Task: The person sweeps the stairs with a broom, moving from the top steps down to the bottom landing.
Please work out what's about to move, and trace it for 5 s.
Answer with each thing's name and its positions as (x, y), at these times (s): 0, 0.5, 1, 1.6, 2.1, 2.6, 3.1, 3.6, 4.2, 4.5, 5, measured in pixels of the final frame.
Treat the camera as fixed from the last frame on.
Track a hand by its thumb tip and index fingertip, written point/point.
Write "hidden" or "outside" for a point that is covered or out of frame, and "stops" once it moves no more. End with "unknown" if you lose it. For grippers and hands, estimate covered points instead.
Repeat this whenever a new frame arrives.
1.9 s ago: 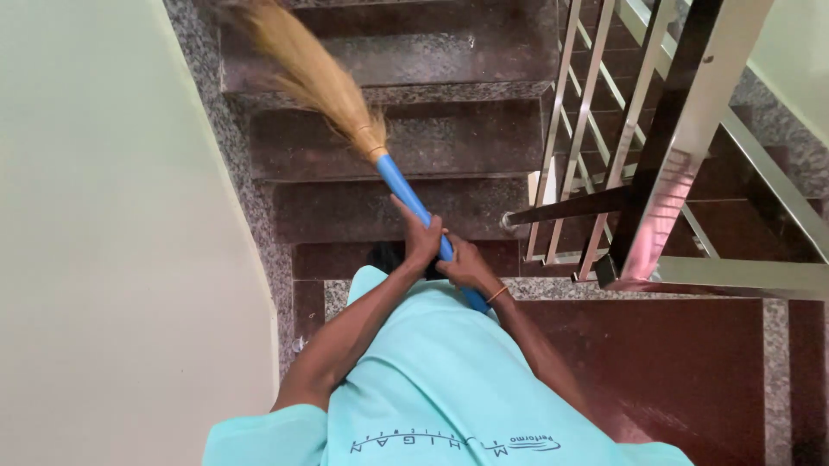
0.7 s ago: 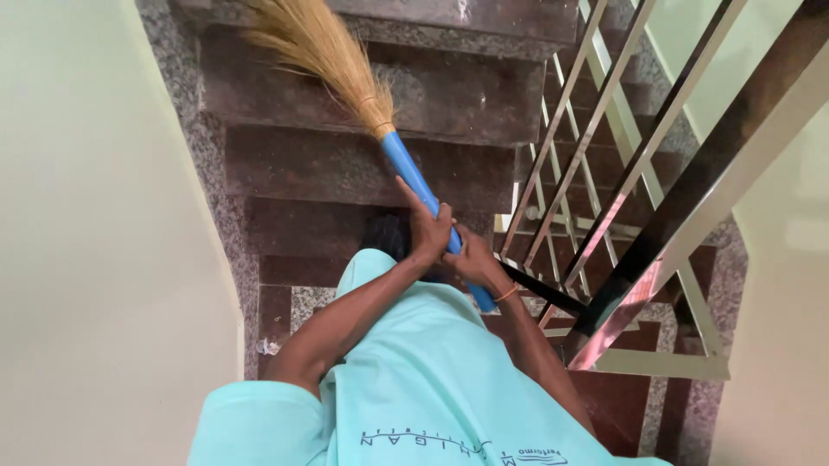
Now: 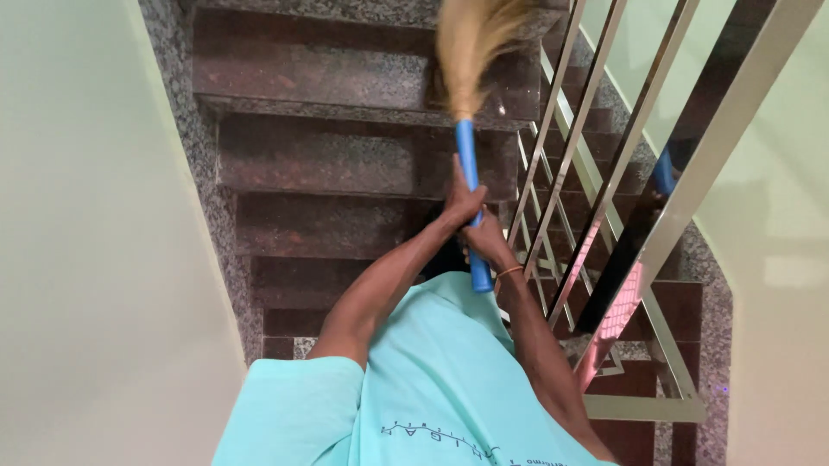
grass broom with blue handle: (464, 124) (430, 16) outside outside outside outside outside outside outside outside outside
left hand: (484, 185)/(453, 147) (475, 105)/(426, 68) (455, 60)/(386, 51) outside outside outside outside outside outside outside outside
right hand: (459, 228)/(463, 218) (478, 152)/(475, 131) (477, 103)/(467, 79) (520, 5)/outside outside outside outside outside outside outside outside

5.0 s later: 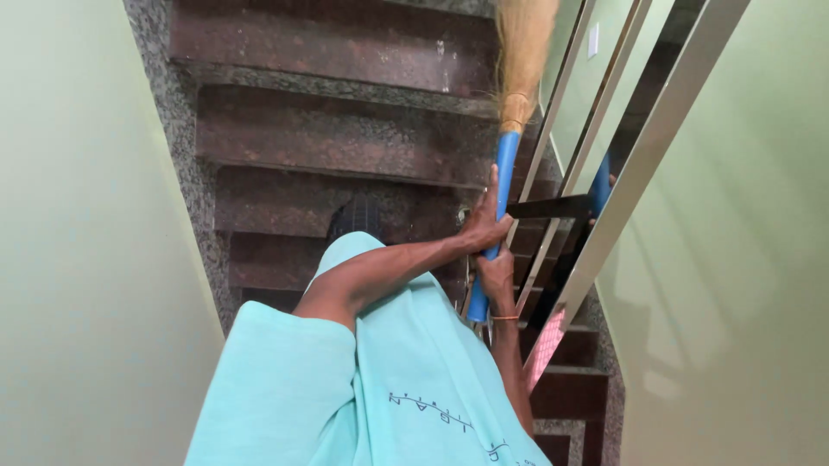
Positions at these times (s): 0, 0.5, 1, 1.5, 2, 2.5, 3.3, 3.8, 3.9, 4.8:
grass broom with blue handle: (509, 136) (359, 58) outside outside outside outside outside (484, 13) (495, 13) outside
left hand: (506, 214)/(488, 162) (420, 108)/(373, 92) (493, 19)/outside outside outside outside (367, 10)/(313, 19) (489, 82)/(466, 27) (496, 81)/(475, 28) (367, 62)/(312, 47)
right hand: (477, 250)/(485, 237) (422, 158)/(425, 148) (453, 64)/(460, 59) (439, 10)/(446, 9) outside outside (377, 53)/(379, 27) (449, 122)/(450, 125) (453, 118)/(455, 123) (354, 104)/(365, 78)

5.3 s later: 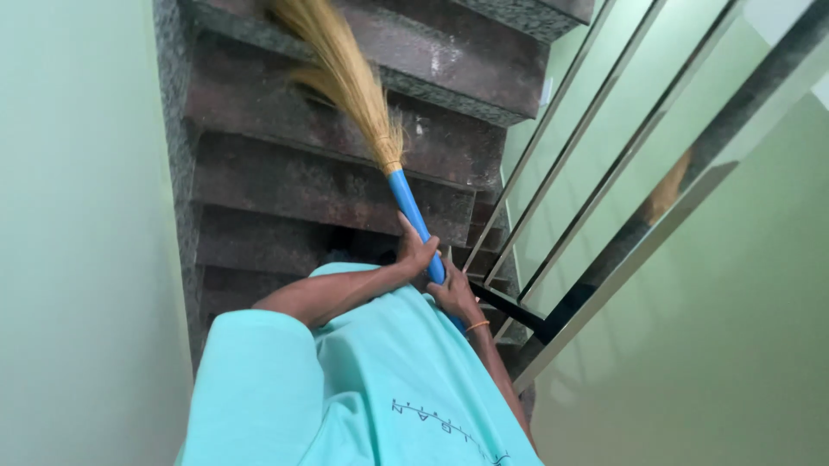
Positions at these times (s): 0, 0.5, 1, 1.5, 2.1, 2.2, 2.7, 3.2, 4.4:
grass broom with blue handle: (395, 175) (445, 194) (431, 199) (450, 233) (442, 237) (419, 244) (462, 257) (430, 249) (348, 212)
left hand: (433, 238)/(397, 212) (446, 254)/(426, 217) (442, 262)/(415, 228) (457, 294)/(435, 262) (452, 298)/(425, 269) (444, 302)/(414, 280) (459, 316)/(446, 282) (450, 305)/(423, 283) (411, 222)/(381, 226)
right hand: (431, 285)/(437, 263) (424, 292)/(441, 274) (427, 305)/(441, 281) (429, 334)/(446, 315) (434, 338)/(446, 322) (440, 344)/(450, 325) (427, 350)/(436, 338) (443, 345)/(447, 327) (440, 262)/(433, 239)

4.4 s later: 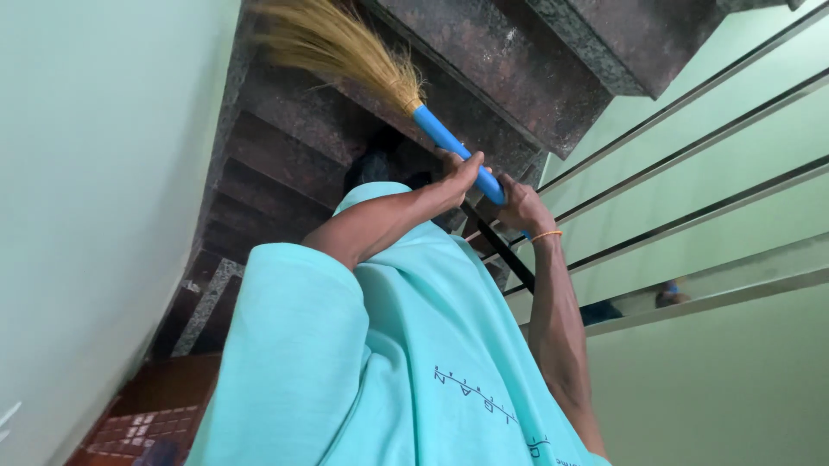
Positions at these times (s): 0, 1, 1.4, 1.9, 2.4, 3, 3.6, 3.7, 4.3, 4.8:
grass broom with blue handle: (420, 114) (504, 82) (523, 62) (639, 98) outside outside outside outside outside outside
left hand: (479, 155)/(444, 145) (513, 158)/(486, 126) (526, 158)/(507, 121) (586, 195)/(584, 141) (730, 141)/(738, 66) outside outside outside outside outside
right hand: (492, 211)/(496, 184) (483, 210)/(508, 180) (490, 218)/(514, 184) (518, 224)/(537, 210) (646, 179)/(658, 163) (763, 143)/(776, 121) outside outside outside outside

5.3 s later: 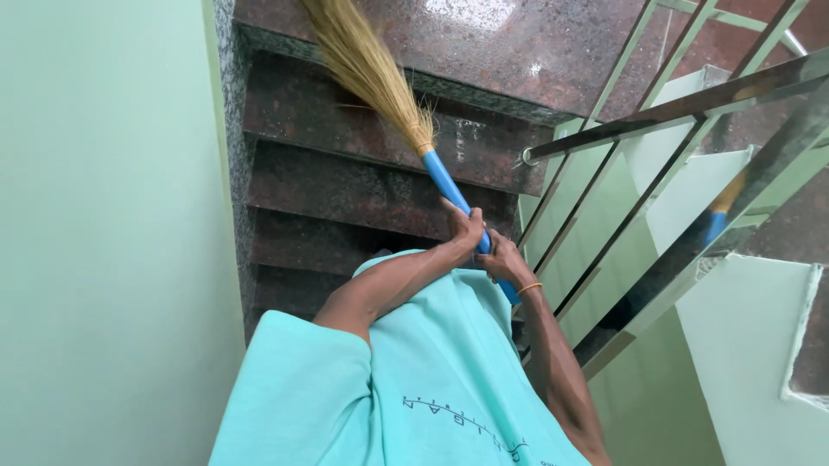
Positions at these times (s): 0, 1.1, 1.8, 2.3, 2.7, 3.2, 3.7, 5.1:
grass broom with blue handle: (429, 155) (450, 44) (601, 48) outside outside outside outside outside
left hand: (477, 210)/(444, 194) (491, 106)/(453, 98) (566, 117)/(552, 97) (560, 30)/(519, 6) (587, 39)/(569, 6) (652, 1)/outside outside outside
right hand: (477, 255)/(481, 240) (520, 155)/(523, 141) (542, 135)/(549, 138) (556, 58)/(563, 60) outside outside outside outside

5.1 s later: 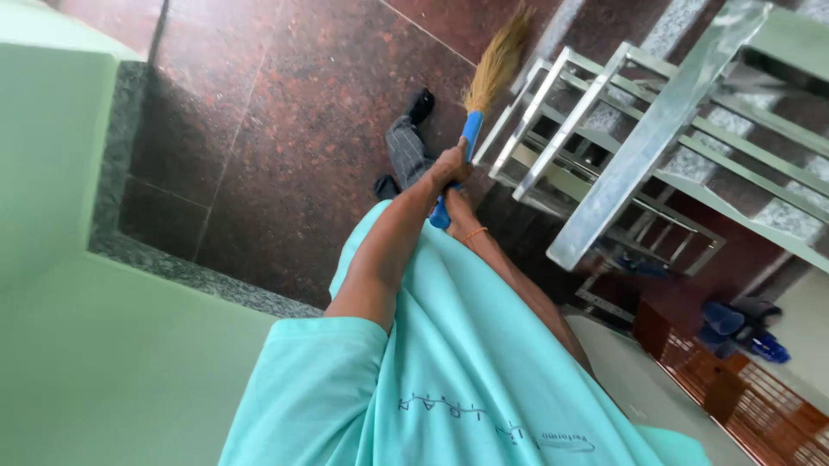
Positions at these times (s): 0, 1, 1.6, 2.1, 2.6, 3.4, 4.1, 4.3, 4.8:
grass broom with blue handle: (475, 115) outside outside outside outside outside outside outside outside
left hand: (476, 169)/(463, 133) (520, 74)/(489, 38) outside outside outside outside outside outside outside
right hand: (445, 191)/(442, 195) (498, 92)/(499, 97) outside outside outside outside outside outside outside

